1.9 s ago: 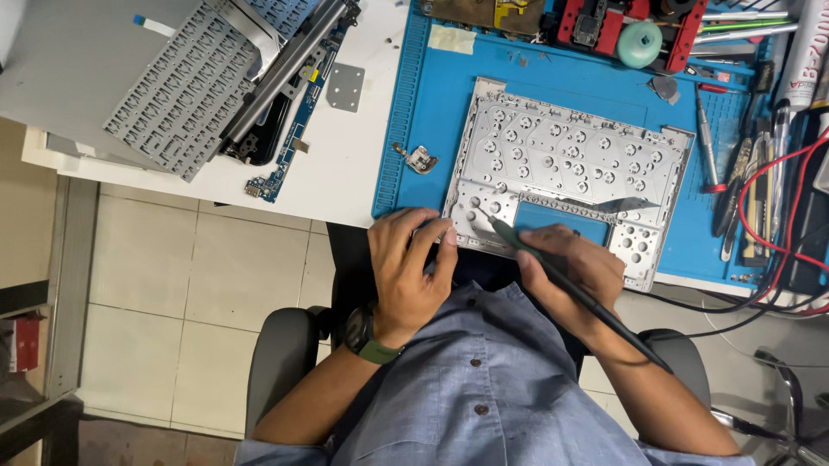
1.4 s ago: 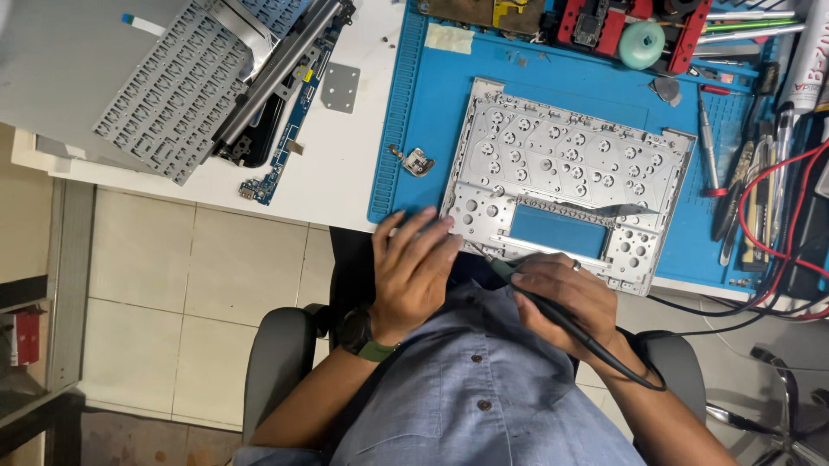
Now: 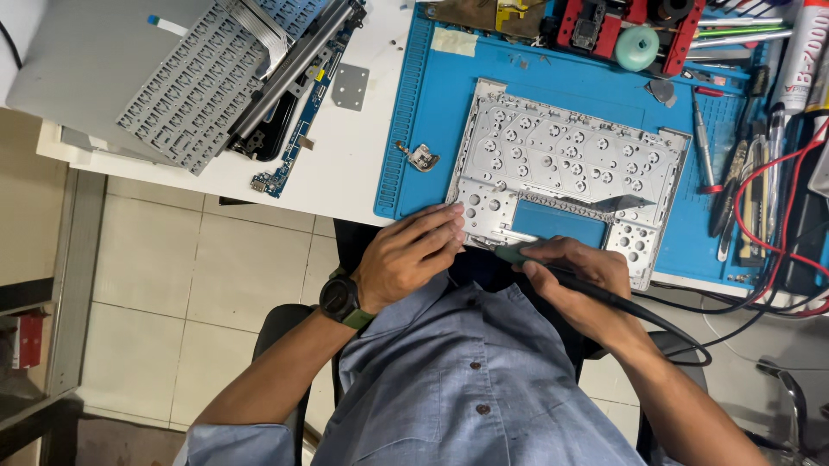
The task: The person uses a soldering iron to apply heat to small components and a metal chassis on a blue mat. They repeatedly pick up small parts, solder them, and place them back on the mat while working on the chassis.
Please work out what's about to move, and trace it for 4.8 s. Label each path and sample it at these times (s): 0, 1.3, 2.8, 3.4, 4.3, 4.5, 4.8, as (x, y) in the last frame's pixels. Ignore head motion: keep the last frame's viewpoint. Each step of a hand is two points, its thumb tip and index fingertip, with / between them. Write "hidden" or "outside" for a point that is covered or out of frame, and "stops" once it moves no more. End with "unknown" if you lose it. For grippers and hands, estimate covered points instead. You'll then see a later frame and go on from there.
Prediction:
soldering iron with green and black handle: (554, 273) (555, 290) (567, 262) (558, 279) (549, 291) (546, 294) (535, 298)
right hand: (526, 262)/(523, 250) (523, 277)/(522, 261) (528, 257)/(526, 249) (532, 265)/(528, 260) (522, 284)/(510, 279) (525, 285)/(510, 281) (520, 299)/(506, 293)

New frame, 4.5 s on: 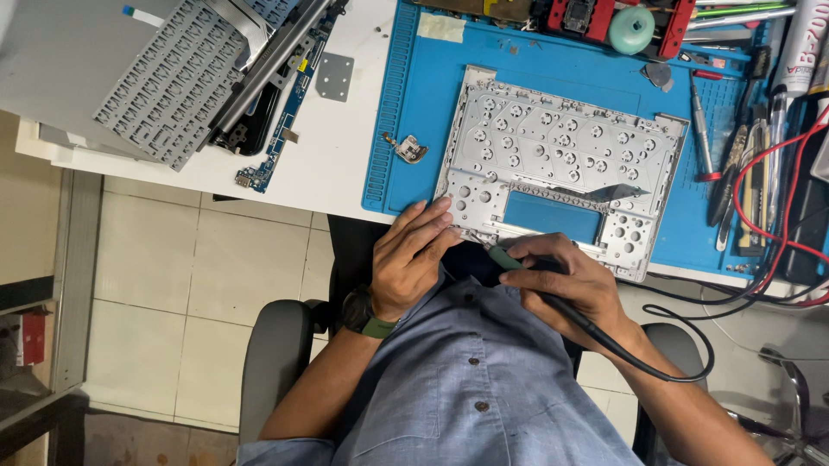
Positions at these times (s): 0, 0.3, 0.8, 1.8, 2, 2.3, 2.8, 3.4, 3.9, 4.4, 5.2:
right hand: (516, 280)/(501, 276) (511, 293)/(498, 288) (514, 298)/(499, 290) (512, 279)/(500, 273) (520, 272)/(509, 267) (510, 275)/(495, 274) (516, 276)/(503, 270) (515, 271)/(505, 266) (510, 270)/(502, 264) (514, 272)/(506, 266) (508, 276)/(507, 260)

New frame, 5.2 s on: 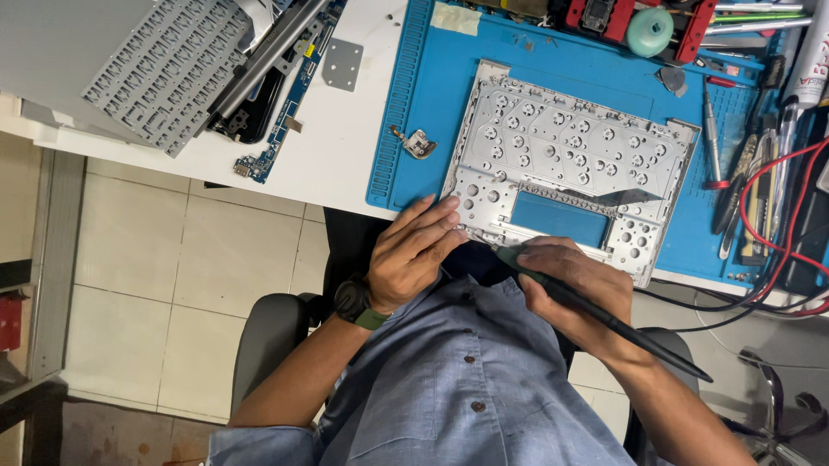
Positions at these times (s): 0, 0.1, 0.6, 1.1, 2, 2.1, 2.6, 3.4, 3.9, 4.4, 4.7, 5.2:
soldering iron with green and black handle: (552, 283) (551, 282) (550, 279) (583, 281) (709, 217) (706, 207) (560, 250) (548, 251) stops
silver laptop chassis: (570, 172) (570, 172) (570, 172) (570, 172) (575, 132) (575, 131) (573, 123) stops
left hand: (457, 235)/(469, 230) (457, 234)/(468, 230) (458, 233)/(468, 229) (460, 234)/(472, 229) (469, 204)/(458, 174) (471, 200)/(462, 181) (478, 213)/(472, 190) stops
right hand: (516, 279)/(516, 263) (517, 275)/(517, 257) (517, 274)/(520, 255) (547, 273)/(554, 256) (703, 210)/(707, 187) (698, 199)/(700, 177) (521, 234)/(526, 216) (523, 235)/(519, 222) (519, 237)/(517, 225) (519, 236)/(519, 224) stops

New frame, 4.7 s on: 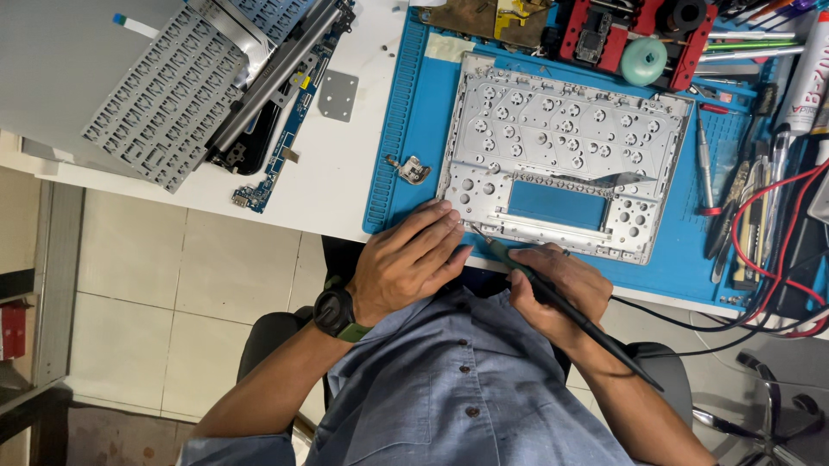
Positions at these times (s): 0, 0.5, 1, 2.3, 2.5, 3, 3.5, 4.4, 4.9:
soldering iron with green and black handle: (538, 282) (542, 281) (548, 278) (536, 285) (536, 286) (542, 282) (548, 272) (542, 278) (553, 272)
right hand: (513, 268)/(514, 256) (516, 268)/(518, 256) (520, 265)/(517, 252) (514, 272)/(506, 262) (515, 273)/(505, 265) (520, 271)/(512, 263) (515, 260)/(510, 246) (515, 267)/(513, 252) (530, 262)/(524, 250)

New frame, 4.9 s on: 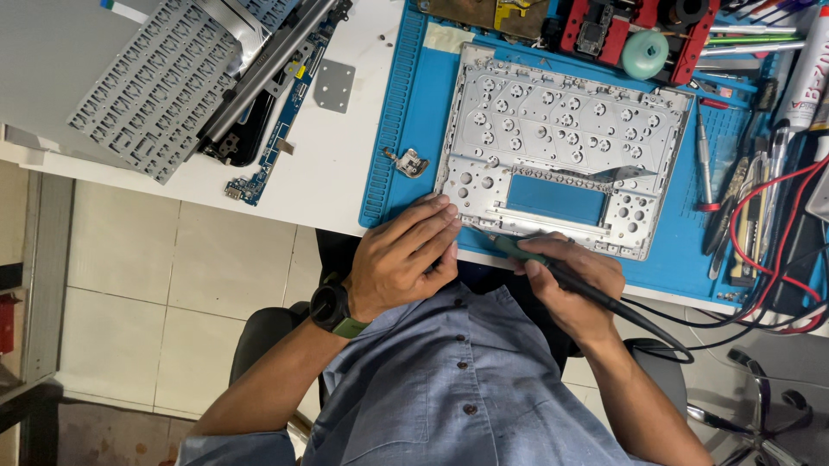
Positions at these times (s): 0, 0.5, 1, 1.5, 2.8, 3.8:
soldering iron with green and black handle: (552, 267) (529, 277) stops
right hand: (529, 257)/(523, 244) (506, 272)/(502, 259) (506, 274)/(495, 263) (506, 262)/(495, 261) (515, 266)/(495, 263) (508, 268)/(509, 256)

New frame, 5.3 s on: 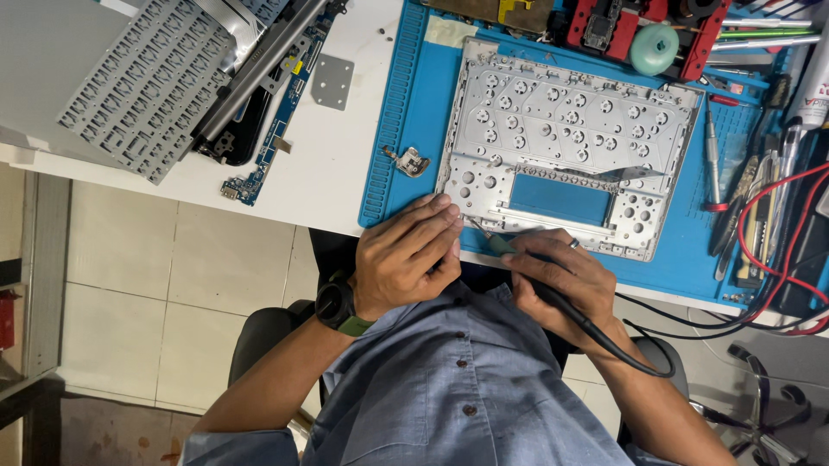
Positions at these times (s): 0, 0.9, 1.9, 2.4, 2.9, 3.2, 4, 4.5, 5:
soldering iron with green and black handle: (534, 281) (578, 272) (495, 267) (488, 260) (489, 258) (488, 258) (484, 258) (485, 264) (523, 286)
small metal hinge bracket: (409, 162) (415, 168) (423, 187) (424, 187) (423, 186) (423, 186) (421, 185) (422, 186) (410, 180)
left hand: (457, 240)/(462, 224) (419, 178)/(404, 171) (421, 190)/(426, 189) (419, 188)/(426, 190) (419, 188)/(426, 190) (418, 188)/(427, 190) (418, 186)/(427, 188) (418, 188)/(426, 190) (413, 181)/(412, 161)
right hand: (512, 270)/(502, 263) (550, 254)/(559, 238) (469, 242)/(473, 223) (464, 238)/(463, 221) (462, 238)/(462, 219) (463, 239)/(462, 219) (461, 237)/(461, 221) (458, 240)/(458, 223) (497, 271)/(511, 264)

